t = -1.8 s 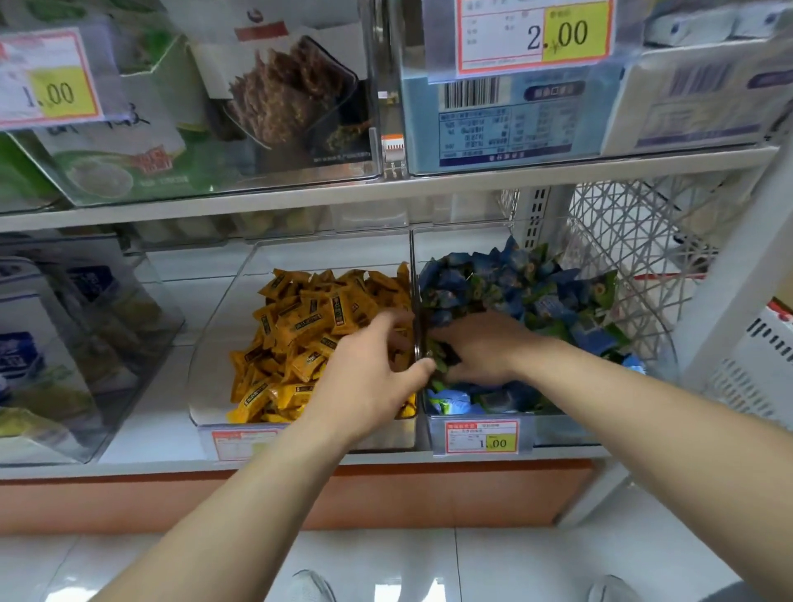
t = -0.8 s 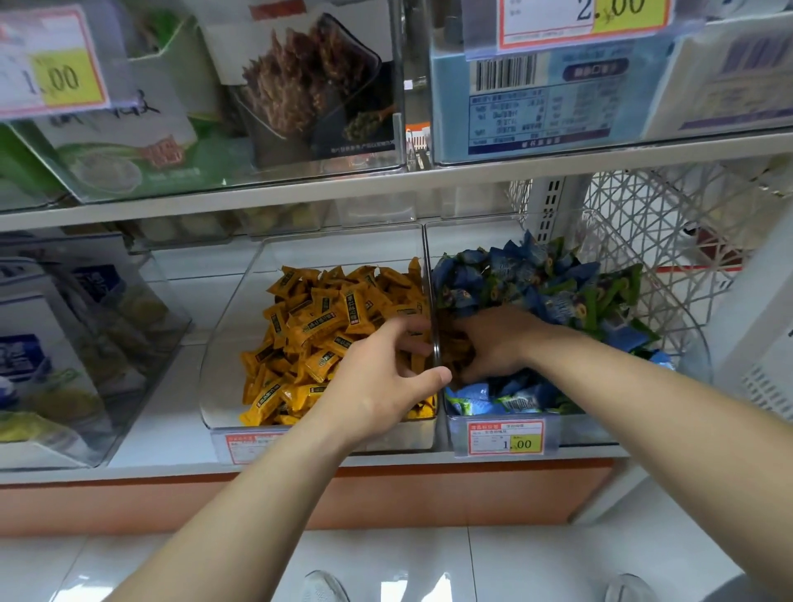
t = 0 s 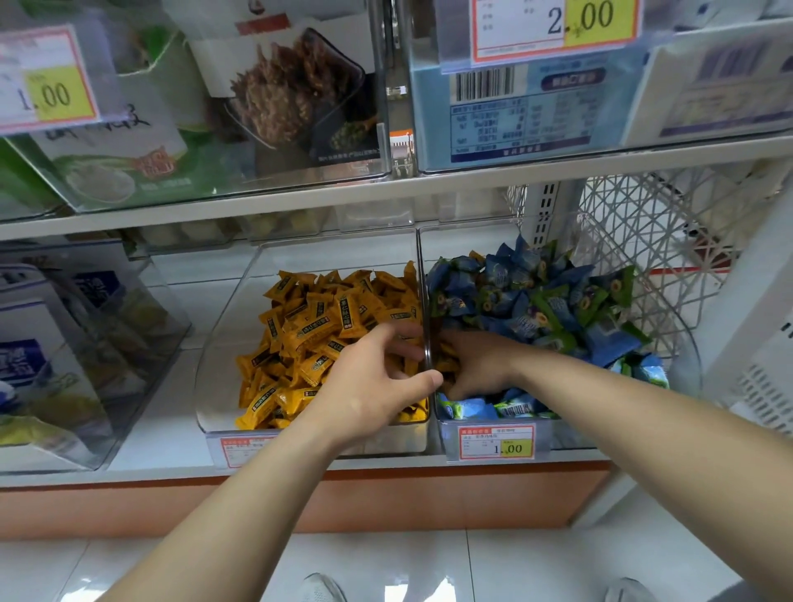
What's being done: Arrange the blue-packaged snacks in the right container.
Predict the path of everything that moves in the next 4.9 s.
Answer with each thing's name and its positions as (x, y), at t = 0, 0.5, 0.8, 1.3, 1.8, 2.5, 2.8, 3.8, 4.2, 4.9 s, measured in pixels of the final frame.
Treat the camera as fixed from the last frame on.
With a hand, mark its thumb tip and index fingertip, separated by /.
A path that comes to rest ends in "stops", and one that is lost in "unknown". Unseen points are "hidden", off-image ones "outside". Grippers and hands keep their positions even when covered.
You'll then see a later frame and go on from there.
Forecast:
bunch of orange snack packets: (446, 362) (453, 328) (453, 326) (480, 332) (450, 290) hidden hidden hidden hidden hidden
orange snack packet: hidden hidden hidden hidden hidden (454, 387) (449, 385) (399, 292) (436, 278) hidden
orange snack packet: hidden hidden hidden hidden hidden hidden hidden (461, 327) (463, 297) hidden
left hand: (441, 371)/(421, 323) (440, 366)/(423, 324) (492, 356)/(427, 264) (487, 333)/(454, 269) (456, 291)/(432, 253) (365, 294)/(342, 256) (445, 363)/(424, 319) (410, 299)/(396, 279) (438, 278)/(442, 258) (359, 296)/(332, 285)
right hand: (442, 397)/(426, 348) (438, 326)/(439, 319) (445, 311)/(438, 304) (467, 314)/(445, 315) (484, 313)/(457, 292) (441, 287)/(433, 283) (446, 390)/(445, 379) (463, 312)/(460, 318) (474, 277)/(477, 274) (528, 336)/(525, 328)

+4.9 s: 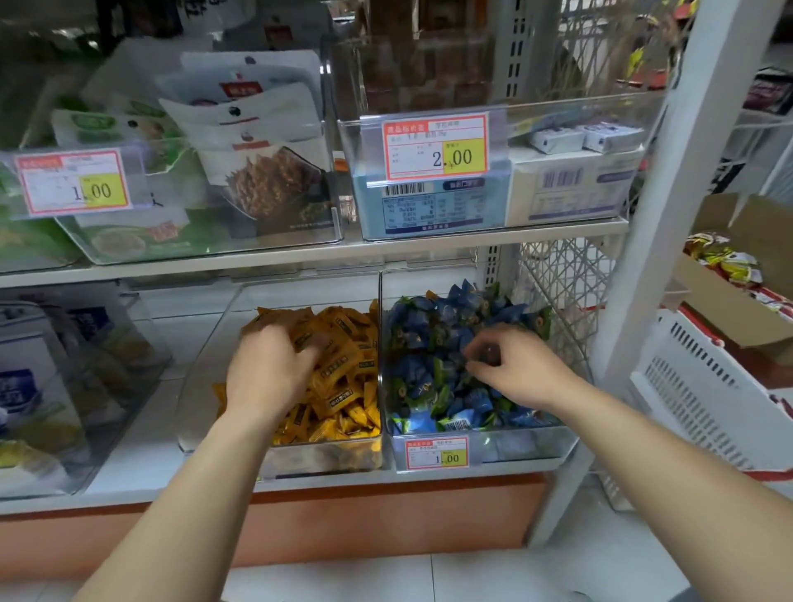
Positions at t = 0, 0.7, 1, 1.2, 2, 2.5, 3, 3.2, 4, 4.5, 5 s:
orange snack packet: (431, 295) (434, 307) (435, 311) (440, 328) hidden hidden hidden hidden hidden hidden hidden
orange snack packet: hidden hidden hidden hidden hidden hidden hidden hidden (411, 326) (350, 305) hidden
left hand: (324, 330)/(303, 320) (393, 358)/(388, 322) (393, 359)/(386, 320) (395, 357)/(387, 320) (329, 315)/(318, 289) (396, 367)/(391, 341) (400, 366)/(393, 341) (399, 365)/(392, 341) (420, 349)/(406, 303) (350, 322)/(342, 301) (392, 365)/(385, 346)
right hand: (465, 363)/(464, 357) (414, 302)/(414, 287) (420, 326)/(422, 314) (431, 353)/(426, 331) (443, 324)/(435, 317) (427, 357)/(437, 344) (418, 367)/(412, 357) (412, 382)/(411, 374) (412, 321)/(410, 322) (445, 300)/(441, 299) (411, 354)/(414, 347)

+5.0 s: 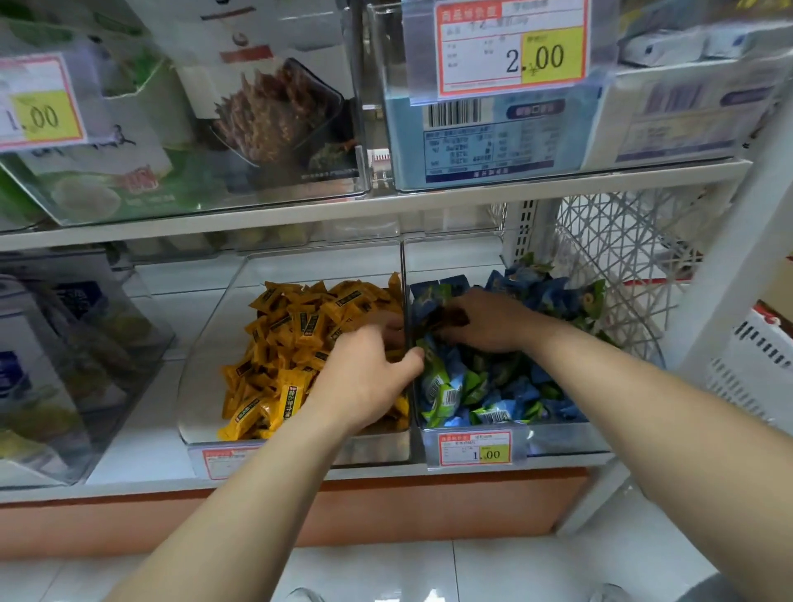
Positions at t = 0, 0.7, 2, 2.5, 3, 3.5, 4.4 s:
bunch of orange snack packets: hidden (440, 329) (431, 317) (472, 295) (486, 318) (458, 284) hidden
orange snack packet: hidden hidden hidden hidden hidden (509, 341) (437, 292)
left hand: (421, 347)/(412, 326) (422, 347)/(408, 320) (426, 340)/(407, 323) (514, 348)/(474, 248) (466, 324)/(476, 276) (471, 285)/(463, 268) (451, 296)/(454, 266)
right hand: (438, 334)/(441, 326) (433, 359)/(425, 328) (437, 307)/(429, 311) (482, 284)/(469, 290) (492, 295)/(476, 297) (481, 291)/(489, 281) (458, 276)/(459, 273)

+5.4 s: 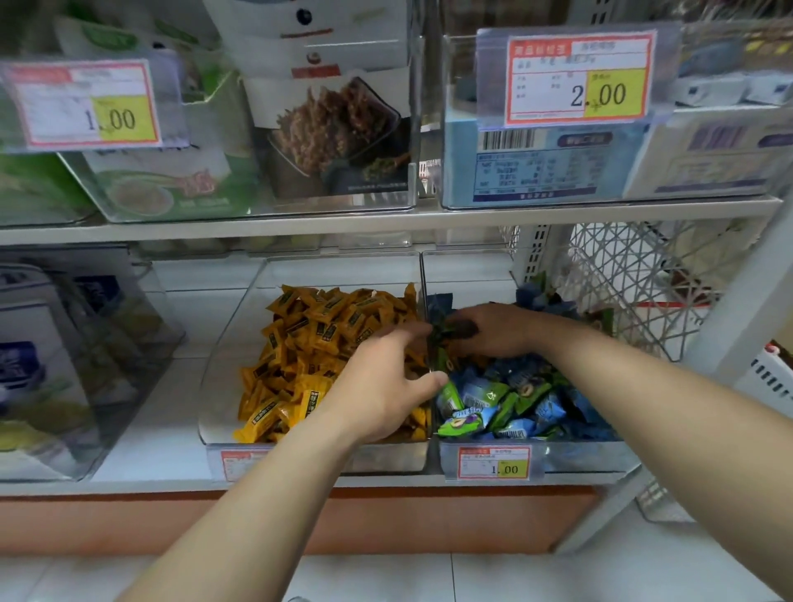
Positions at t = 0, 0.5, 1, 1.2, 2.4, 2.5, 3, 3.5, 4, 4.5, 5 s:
pair of orange snack packets: hidden hidden (491, 297) (487, 300) (413, 292) hidden hidden hidden hidden hidden hidden
blue and green snack packet: hidden hidden hidden hidden (467, 424) (467, 424) (467, 424) (458, 414) (455, 407) (526, 306) hidden
left hand: (445, 369)/(429, 317) (444, 368)/(430, 318) (470, 335)/(434, 281) (521, 328)/(464, 259) (337, 299)/(334, 292) (322, 301)/(322, 292) (437, 340)/(426, 329) (444, 362)/(431, 331) (444, 362)/(432, 333) (443, 370)/(431, 330) (442, 370)/(426, 327)
right hand: (444, 352)/(443, 343) (450, 355)/(436, 345) (492, 296)/(492, 278) (494, 302)/(492, 283) (381, 299)/(394, 284) (373, 297)/(378, 281) (474, 332)/(469, 326) (449, 434)/(431, 364) (440, 430)/(422, 379) (501, 324)/(509, 307) (433, 373)/(429, 354)

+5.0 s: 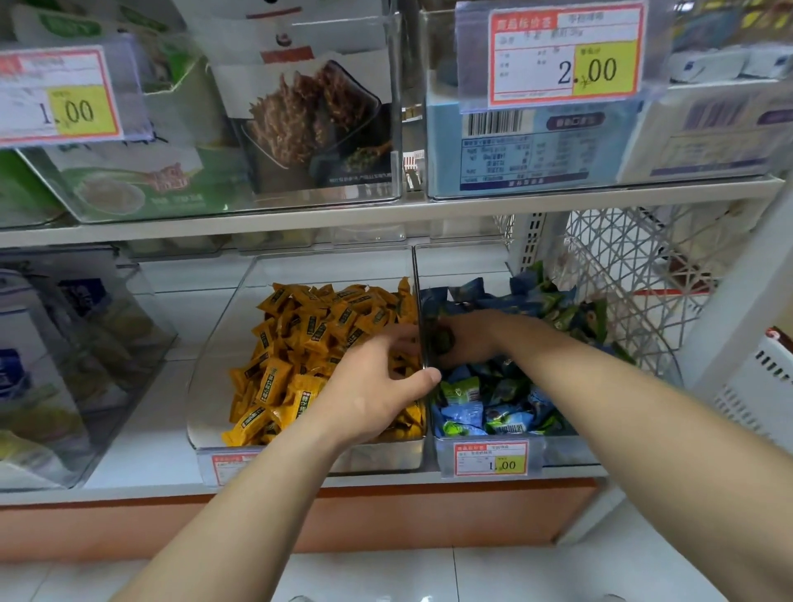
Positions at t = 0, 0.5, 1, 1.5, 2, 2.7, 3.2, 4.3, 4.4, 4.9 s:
left hand: (436, 366)/(419, 322) (439, 366)/(421, 322) (443, 360)/(426, 316) (377, 305)/(364, 271) (440, 365)/(417, 324) (447, 338)/(425, 292) (354, 298)/(336, 265) (438, 366)/(424, 320) stops
right hand: (428, 369)/(425, 349) (434, 386)/(426, 378) (453, 346)/(447, 326) (490, 295)/(486, 301) (440, 346)/(424, 349) (466, 327)/(460, 308) (484, 305)/(482, 300) (432, 339)/(435, 339) (429, 367)/(435, 366) (445, 337)/(438, 321)

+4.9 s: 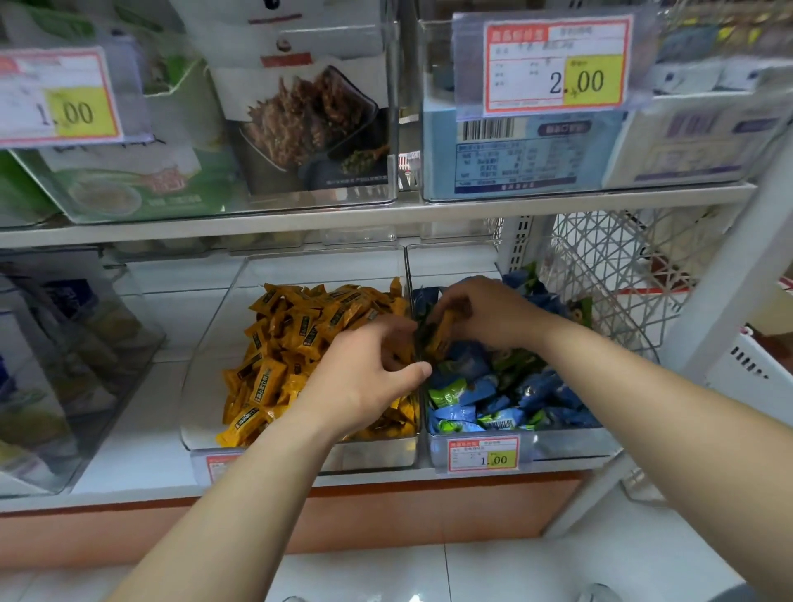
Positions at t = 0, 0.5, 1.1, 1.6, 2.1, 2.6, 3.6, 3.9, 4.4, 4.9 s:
orange snack packet: (441, 333) (364, 305) hidden hidden hidden hidden hidden hidden hidden hidden
left hand: (431, 360)/(416, 316) (377, 311)/(366, 283) (644, 381)/(621, 340) (538, 363)/(519, 351) (629, 409)/(607, 374) (500, 351)/(491, 341) (595, 360)/(583, 356) (608, 419)/(583, 349) (591, 409)/(580, 381) (619, 313)/(607, 322)
right hand: (438, 335)/(431, 321) (575, 327)/(572, 315) (663, 396)/(712, 378) (642, 401)/(654, 357) (644, 400)/(658, 350) (643, 400)/(657, 354) (644, 402)/(654, 354) (642, 402)/(653, 351) (646, 402)/(653, 352) (681, 416)/(696, 420)

